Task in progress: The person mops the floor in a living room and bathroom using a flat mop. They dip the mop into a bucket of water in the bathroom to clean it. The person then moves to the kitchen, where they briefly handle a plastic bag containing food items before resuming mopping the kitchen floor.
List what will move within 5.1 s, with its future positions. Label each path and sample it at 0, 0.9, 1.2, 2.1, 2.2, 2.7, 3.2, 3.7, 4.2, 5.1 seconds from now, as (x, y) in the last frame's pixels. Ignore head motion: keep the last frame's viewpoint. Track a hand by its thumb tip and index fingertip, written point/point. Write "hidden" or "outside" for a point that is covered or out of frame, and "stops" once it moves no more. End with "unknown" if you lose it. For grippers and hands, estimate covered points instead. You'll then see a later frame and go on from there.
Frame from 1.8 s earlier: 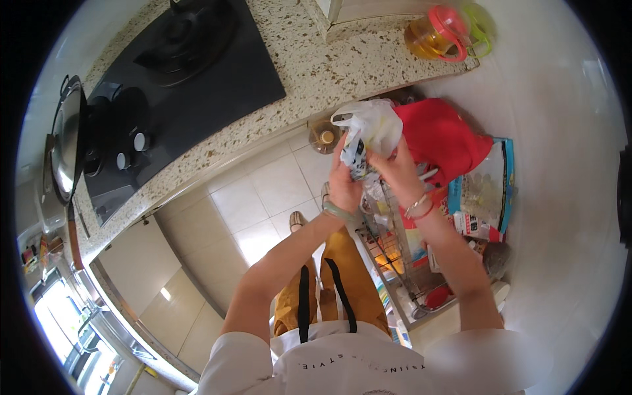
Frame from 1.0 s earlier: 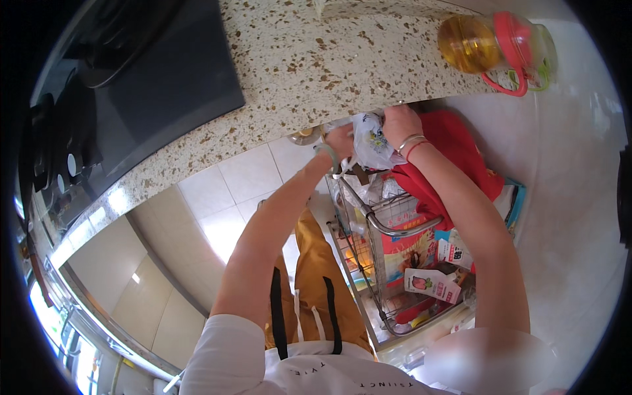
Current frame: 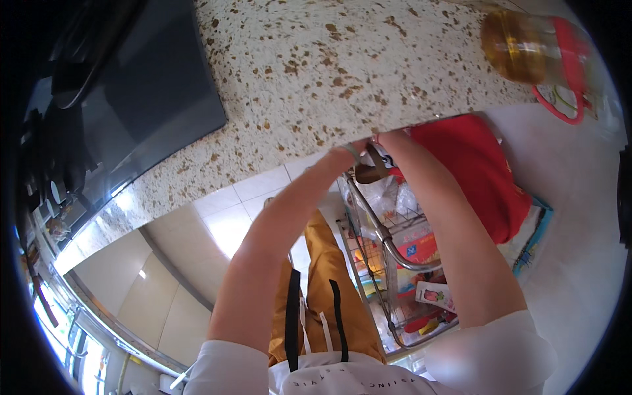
white printed plastic bag: (379, 154) (385, 123) (385, 123) (385, 123) (385, 123) (385, 123) (385, 123) (385, 123) hidden hidden
left hand: (371, 139)/(373, 123) (337, 136)/(360, 129) (233, 232)/(270, 209) (230, 340)/(236, 326) (234, 343)/(239, 330) (237, 355)/(240, 343) (223, 357)/(224, 350) (225, 366)/(225, 361) (227, 368)/(229, 362) (199, 340)/(203, 337)
right hand: (373, 118)/(376, 109) (416, 120)/(398, 117) (359, 216)/(324, 196) (267, 312)/(251, 309) (269, 315)/(255, 312) (251, 329)/(243, 328) (241, 344)/(234, 341) (242, 361)/(236, 358) (251, 360)/(243, 358) (214, 335)/(212, 329)

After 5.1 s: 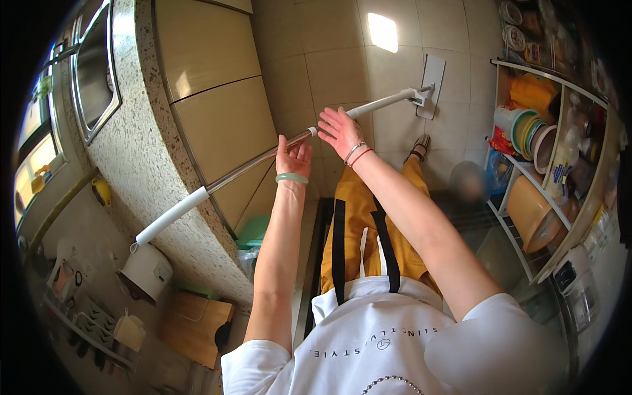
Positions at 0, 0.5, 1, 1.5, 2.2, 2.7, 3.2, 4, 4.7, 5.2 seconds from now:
white and steel flat mop: (312, 131) (381, 131) (476, 146) (517, 146) (526, 109) (542, 106) (533, 62) outside hidden outside
left hand: (280, 136)/(288, 136) (376, 148)/(376, 149) (527, 189)/(507, 194) (555, 168)/(547, 164) (572, 99)/(563, 92) (599, 93)/(584, 77) unknown
right hand: (343, 106)/(328, 109) (409, 111)/(391, 113) (463, 117)/(462, 123) (501, 145)/(502, 145) (496, 104)/(503, 106) (508, 109)/(507, 109) (495, 59)/(497, 63) (462, 2)/(465, 8) outside outside

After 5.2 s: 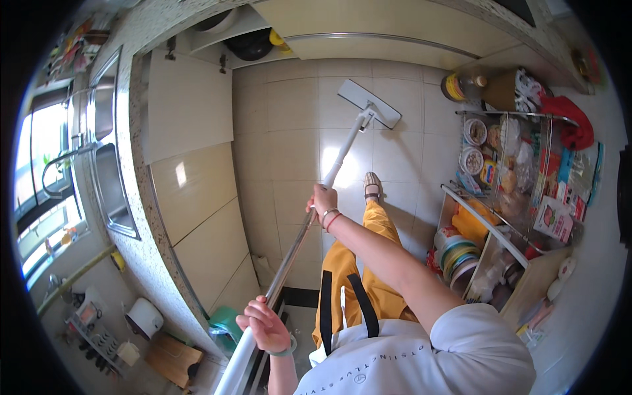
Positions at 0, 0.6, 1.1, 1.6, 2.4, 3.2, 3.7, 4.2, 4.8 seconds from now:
white and steel flat mop: (314, 210) (293, 248) (317, 185) (304, 222) (303, 196) (291, 218) (270, 183) (233, 163) (223, 184)
left hand: (252, 315)/(259, 325) (248, 342)/(254, 351) (288, 240)/(301, 249) (280, 283)/(296, 290) (275, 255)/(288, 263) (276, 276)/(280, 288) (237, 245)/(241, 263) (198, 211)/(202, 227) (209, 238)/(220, 244)
right hand: (317, 180)/(314, 190) (302, 213)/(302, 220) (325, 154)/(322, 163) (308, 190)/(308, 199) (306, 163)/(308, 169) (301, 182)/(307, 186) (291, 154)/(299, 159) (256, 138)/(260, 141) (234, 161)/(237, 166)

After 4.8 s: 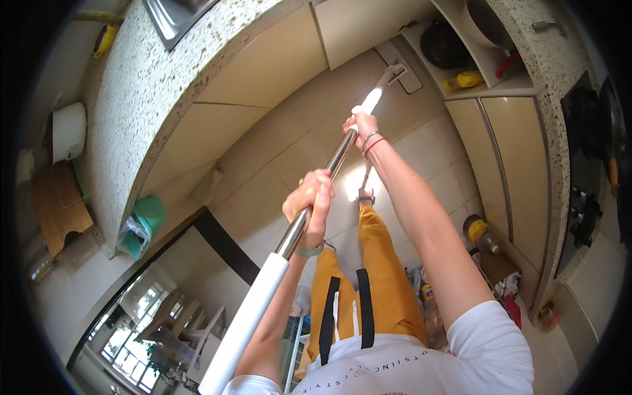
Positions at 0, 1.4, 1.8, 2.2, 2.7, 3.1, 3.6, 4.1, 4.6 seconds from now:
white and steel flat mop: (353, 132) (241, 300) (323, 198) (325, 212) (332, 220) (276, 284) (328, 206) (286, 257) (287, 249)
left hand: (321, 189)/(321, 207) (216, 357)/(226, 365) (269, 272)/(280, 261) (308, 250)/(301, 246) (307, 259)/(311, 278) (257, 315)/(261, 334) (303, 248)/(306, 267) (268, 294)/(269, 315) (269, 287)/(272, 306)
right hand: (352, 109)/(349, 116) (248, 272)/(248, 278) (324, 177)/(323, 181) (330, 182)/(329, 187) (343, 183)/(336, 197) (292, 243)/(283, 259) (341, 169)/(331, 186) (304, 212)/(295, 229) (297, 206)/(291, 221)

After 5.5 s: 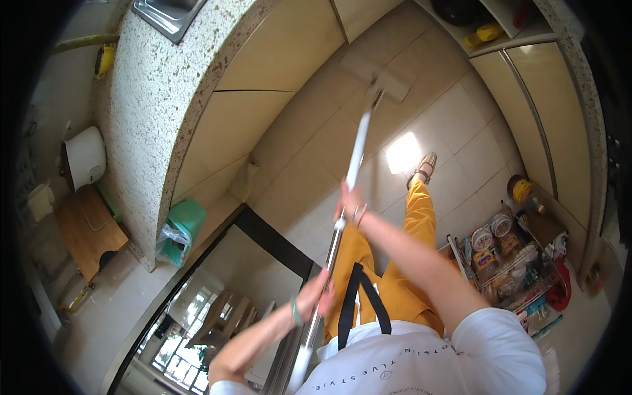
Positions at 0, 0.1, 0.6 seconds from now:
white and steel flat mop: (340, 225) (326, 271) (377, 187)
left hand: (325, 268)/(331, 289) (313, 310)/(321, 329) (367, 233)/(366, 257)
right hand: (342, 179)/(340, 195) (327, 223)/(327, 236) (376, 150)/(375, 164)

